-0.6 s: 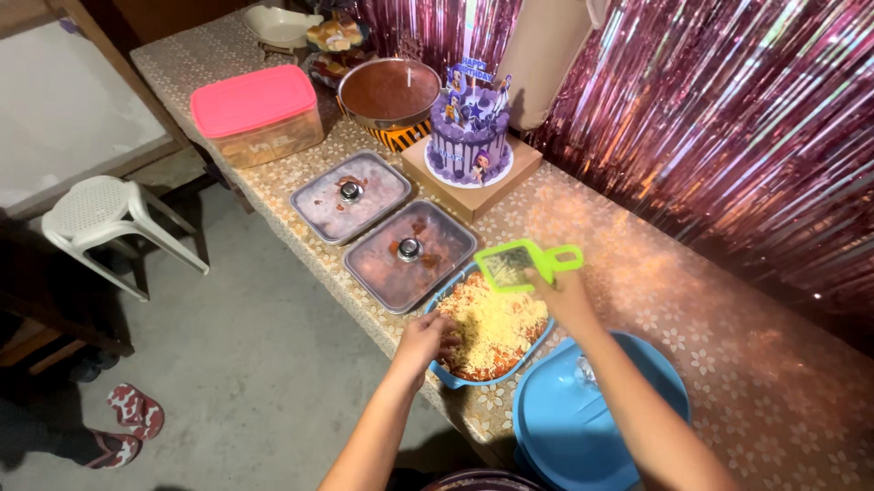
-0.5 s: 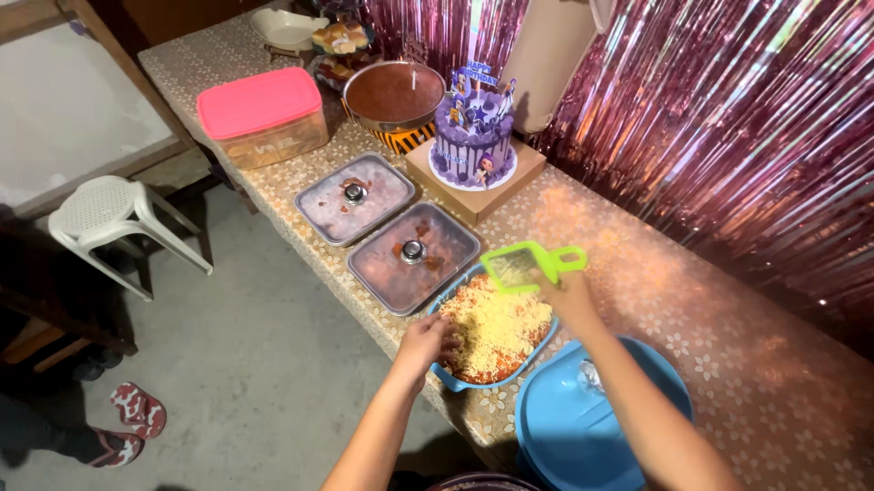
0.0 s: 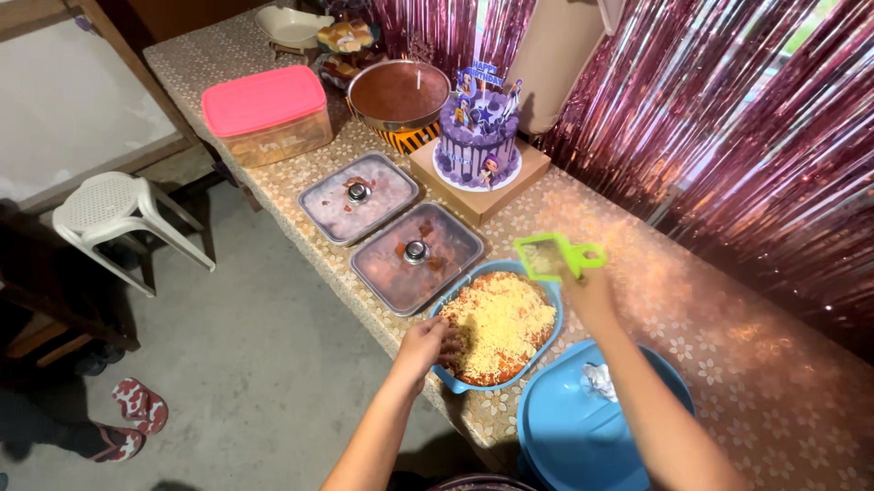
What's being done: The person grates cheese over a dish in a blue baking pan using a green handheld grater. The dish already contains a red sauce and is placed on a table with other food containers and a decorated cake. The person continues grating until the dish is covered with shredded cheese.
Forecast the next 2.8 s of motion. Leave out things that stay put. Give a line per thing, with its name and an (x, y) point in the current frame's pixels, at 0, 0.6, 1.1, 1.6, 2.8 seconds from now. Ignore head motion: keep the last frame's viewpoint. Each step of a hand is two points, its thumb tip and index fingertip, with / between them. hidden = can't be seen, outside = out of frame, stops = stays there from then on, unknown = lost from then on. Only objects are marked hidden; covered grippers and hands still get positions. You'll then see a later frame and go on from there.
green handheld grater: (557, 256) (528, 278) (509, 282) (491, 289) (519, 325)
left hand: (444, 322)/(447, 316) (435, 316)/(437, 308) (425, 317)/(430, 310) (426, 315)/(434, 311) (425, 330)/(428, 323)
right hand: (557, 265)/(562, 263) (531, 287)/(532, 289) (515, 289)/(521, 282) (498, 296)/(502, 287) (525, 332)/(531, 323)

